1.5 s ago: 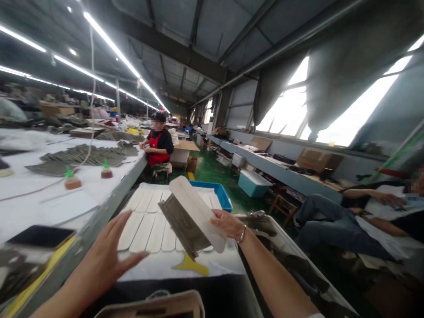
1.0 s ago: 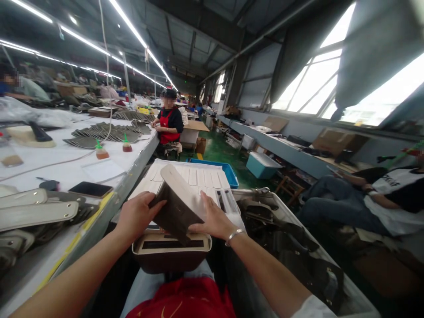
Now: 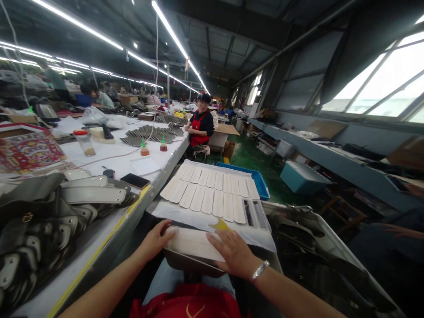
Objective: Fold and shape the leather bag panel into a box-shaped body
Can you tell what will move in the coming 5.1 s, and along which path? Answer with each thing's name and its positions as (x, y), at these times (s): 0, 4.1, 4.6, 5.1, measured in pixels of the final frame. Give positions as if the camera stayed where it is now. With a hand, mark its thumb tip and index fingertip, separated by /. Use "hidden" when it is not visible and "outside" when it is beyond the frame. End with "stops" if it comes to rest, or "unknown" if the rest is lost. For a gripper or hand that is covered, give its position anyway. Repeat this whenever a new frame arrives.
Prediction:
olive bag lining with cream base: (193, 244) (202, 245) (199, 246) (196, 248)
brown leather bag body: (192, 265) (198, 272) (197, 275) (196, 277)
left hand: (174, 230)/(171, 223) (170, 232)/(165, 245) unknown

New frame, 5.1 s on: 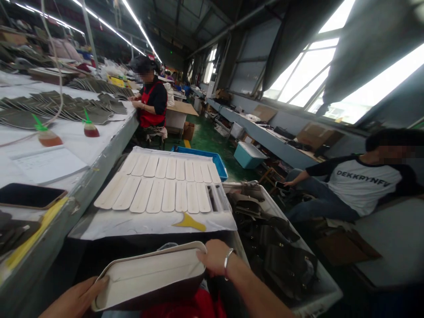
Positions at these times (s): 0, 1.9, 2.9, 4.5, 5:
olive bag lining with cream base: (152, 276) (147, 276) (160, 270) (150, 276) (149, 275)
brown leather bag body: (159, 297) (148, 296) (158, 290) (152, 290) (150, 288)
right hand: (194, 249)/(206, 261) (204, 261)/(202, 272) (202, 256)/(204, 269) (201, 258)/(206, 268) (197, 260)/(204, 264)

